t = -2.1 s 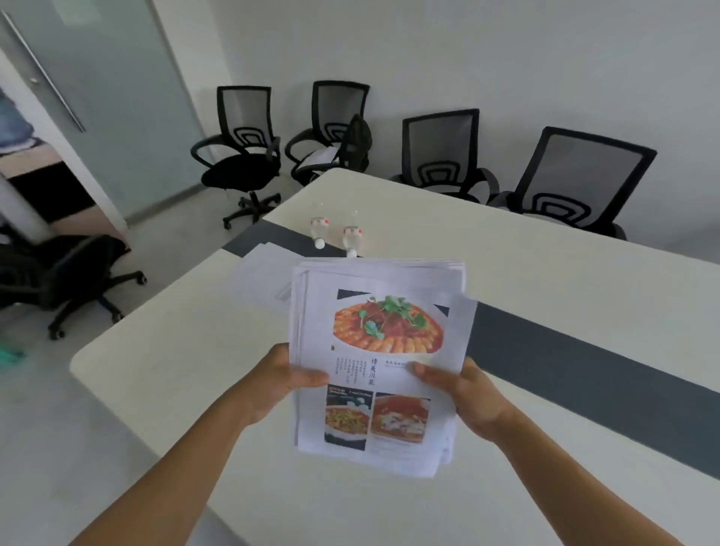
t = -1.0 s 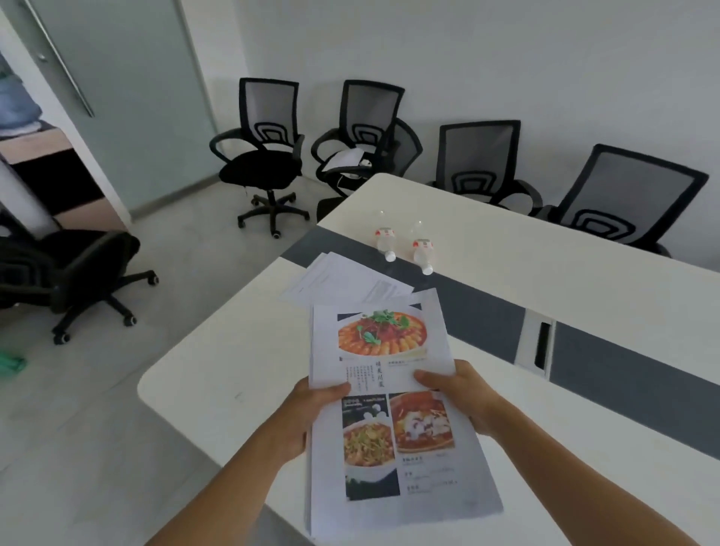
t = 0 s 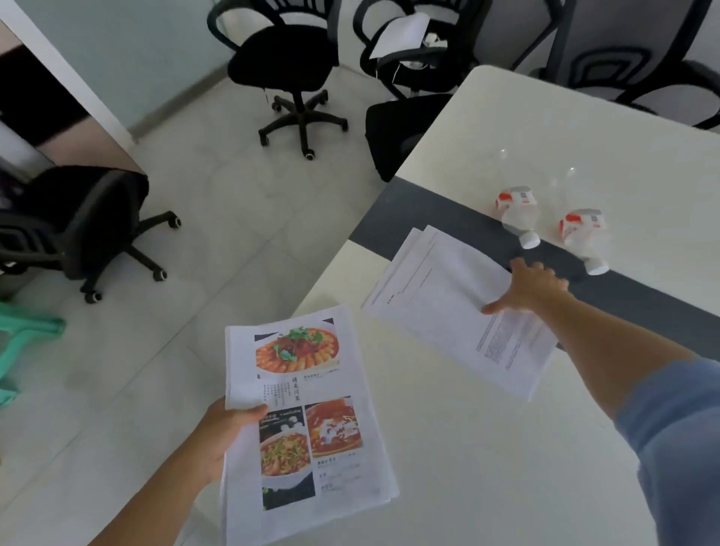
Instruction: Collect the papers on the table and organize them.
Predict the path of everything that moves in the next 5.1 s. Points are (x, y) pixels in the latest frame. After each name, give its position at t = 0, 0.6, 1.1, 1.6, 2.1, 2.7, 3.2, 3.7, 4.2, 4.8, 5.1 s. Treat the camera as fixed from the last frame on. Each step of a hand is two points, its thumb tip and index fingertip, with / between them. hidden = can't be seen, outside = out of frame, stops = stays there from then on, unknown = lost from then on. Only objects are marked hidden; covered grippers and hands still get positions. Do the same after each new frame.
paper stack with food menu pictures: (304, 426) (287, 400) (223, 298) hidden hidden hidden hidden hidden hidden hidden hidden
white printed text papers: (461, 306) (375, 350) (260, 389) (277, 340) (359, 263) (382, 290) (298, 248) (237, 103) (374, 78) (494, 75) (516, 76)
left hand: (275, 410)/(274, 398) (254, 390)/(263, 384) (223, 313)/(255, 346) (271, 329)/(296, 310) (312, 261)/(334, 225) (338, 277)/(349, 254) (297, 188)/(305, 209) (220, 72)/(241, 83) (361, 36)/(367, 46) (454, 38)/(464, 42) (488, 41)/(491, 48)
right hand: (482, 313)/(517, 266) (400, 366)/(397, 365) (282, 437)/(284, 443) (328, 386)/(357, 373) (378, 299)/(395, 278) (395, 325)/(417, 307) (338, 253)/(339, 255) (271, 94)/(277, 114) (397, 99)/(399, 109) (505, 95)/(505, 109) (526, 94)/(525, 106)

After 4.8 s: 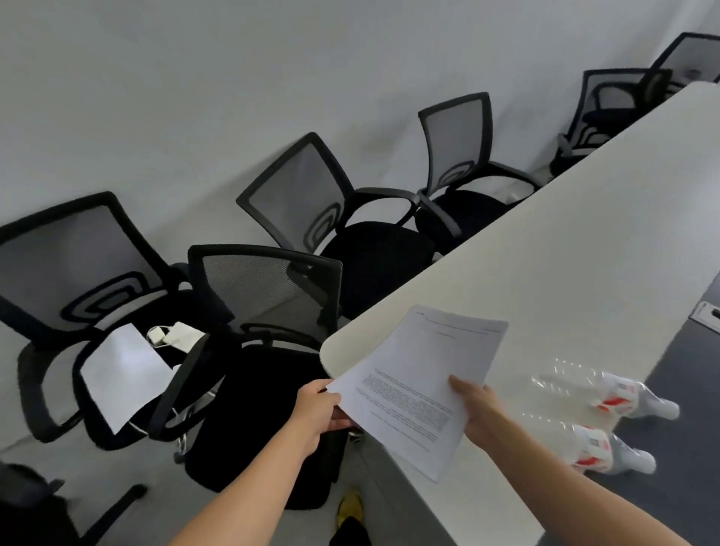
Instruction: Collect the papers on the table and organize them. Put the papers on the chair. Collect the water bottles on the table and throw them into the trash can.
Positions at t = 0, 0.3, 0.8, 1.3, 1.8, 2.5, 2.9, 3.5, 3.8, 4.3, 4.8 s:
white printed text papers: (419, 383) (392, 342) (393, 341) (423, 352) (423, 352) (423, 352) hidden hidden hidden hidden hidden
clear water bottle with red label: (585, 447) (585, 447) (585, 447) (570, 438) (597, 477) outside hidden hidden hidden hidden hidden
clear water bottle with red label: (611, 393) (611, 393) (611, 393) (584, 383) (687, 466) hidden hidden hidden hidden hidden hidden
left hand: (337, 399)/(343, 386) (331, 345)/(334, 342) (373, 317)/(375, 315) (540, 416)/(530, 393) (577, 503)/(579, 441) outside unknown
right hand: (447, 385)/(447, 384) (418, 345)/(420, 348) (480, 363)/(480, 363) (630, 405)/(625, 369) (706, 526)/outside unknown

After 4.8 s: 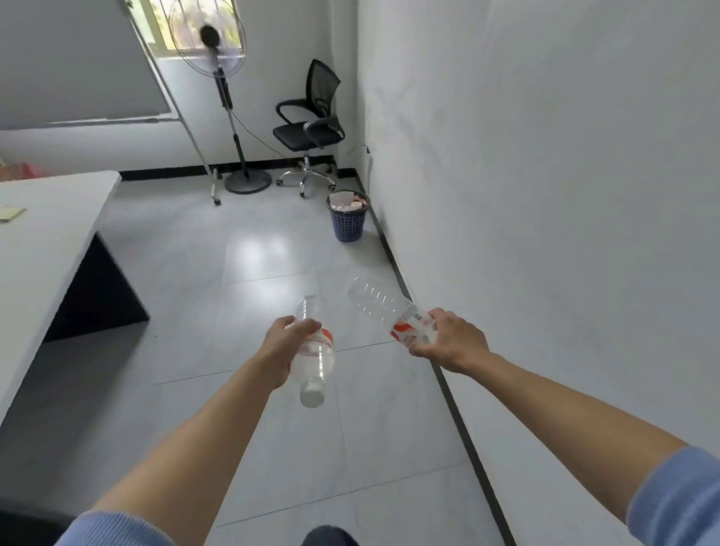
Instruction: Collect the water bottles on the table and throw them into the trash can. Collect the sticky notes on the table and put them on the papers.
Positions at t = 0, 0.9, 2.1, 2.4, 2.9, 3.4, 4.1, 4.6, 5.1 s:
clear water bottle with red label: (314, 351) (307, 160) (327, 161) (332, 182) (333, 168) (325, 132) hidden hidden hidden
clear water bottle with red label: (394, 314) (349, 160) (344, 171) (345, 190) (343, 179) (333, 133) hidden hidden hidden
left hand: (322, 324)/(311, 328) (318, 155)/(312, 155) (331, 158)/(328, 166) (335, 179)/(330, 185) (331, 171)/(331, 174) (314, 118)/(314, 121) (193, 72)/(188, 75) (96, 98)/(91, 102) (28, 151)/(25, 159)
right hand: (411, 348)/(425, 322) (359, 173)/(366, 166) (342, 169)/(348, 177) (342, 187)/(348, 196) (341, 181)/(342, 186) (324, 124)/(325, 129) (213, 76)/(209, 77) (118, 94)/(110, 95) (33, 136)/(24, 140)

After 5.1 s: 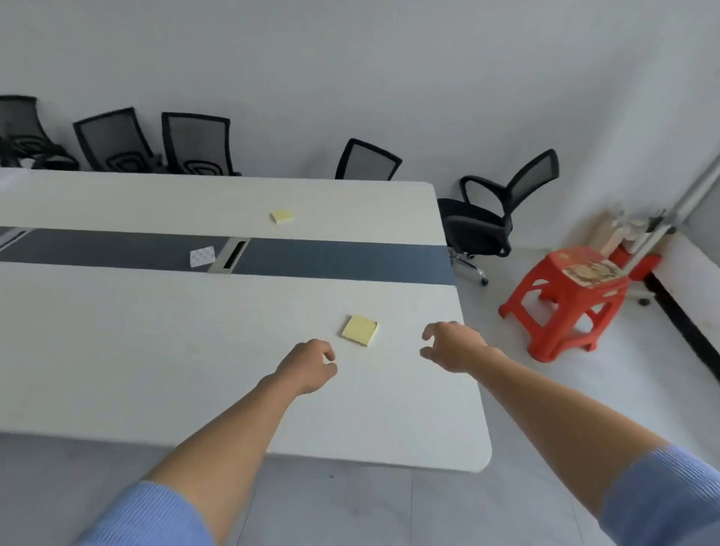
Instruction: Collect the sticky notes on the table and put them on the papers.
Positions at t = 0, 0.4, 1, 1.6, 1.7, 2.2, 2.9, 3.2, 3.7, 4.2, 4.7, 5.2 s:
yellow sticky note pad: (360, 330) (360, 330) (351, 341) (292, 312) (272, 297) (191, 257) (165, 277) (164, 265) (192, 259) (193, 260) (192, 263) (156, 271)
sticky note pad with white patterned backing: (202, 257) (202, 257) (202, 257) (202, 257) (202, 257) (202, 257) (197, 259) (192, 251) (208, 250) (203, 246) (203, 249) (162, 257)
yellow sticky note pad: (282, 216) (282, 216) (282, 216) (282, 216) (282, 216) (282, 216) (282, 216) (282, 216) (282, 216) (279, 215) (264, 239) (193, 258)
left hand: (333, 365)/(331, 360) (288, 363)/(287, 357) (266, 348)/(274, 324) (241, 316)/(246, 320) (231, 296)/(235, 303) (175, 254)/(175, 254) (153, 273)/(152, 270) (151, 265)/(157, 256) (192, 247)/(188, 245) (193, 250)/(187, 246) (192, 252)/(189, 250) (155, 260)/(155, 257)
right hand: (422, 349)/(422, 336) (366, 339)/(367, 323) (334, 341)/(358, 324) (293, 294)/(296, 307) (274, 280)/(274, 291) (205, 252)/(206, 259) (191, 262)/(205, 252) (191, 254)/(196, 252) (210, 241)/(219, 235) (264, 213)/(283, 210) (245, 242)/(267, 236) (190, 240)/(194, 256)

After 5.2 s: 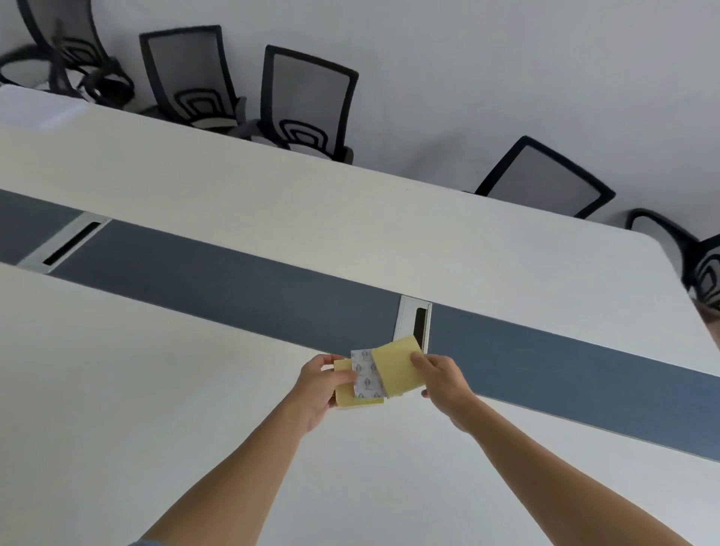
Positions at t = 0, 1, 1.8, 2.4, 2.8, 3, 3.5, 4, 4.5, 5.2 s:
yellow sticky note pad: (345, 388) outside hidden hidden hidden hidden hidden hidden hidden hidden
sticky note pad with white patterned backing: (366, 375) outside hidden hidden hidden hidden hidden hidden hidden hidden
yellow sticky note pad: (398, 366) outside outside hidden outside outside outside outside outside outside
left hand: (357, 382)/(348, 366) outside unknown
right hand: (417, 354)/(411, 374) outside outside unknown

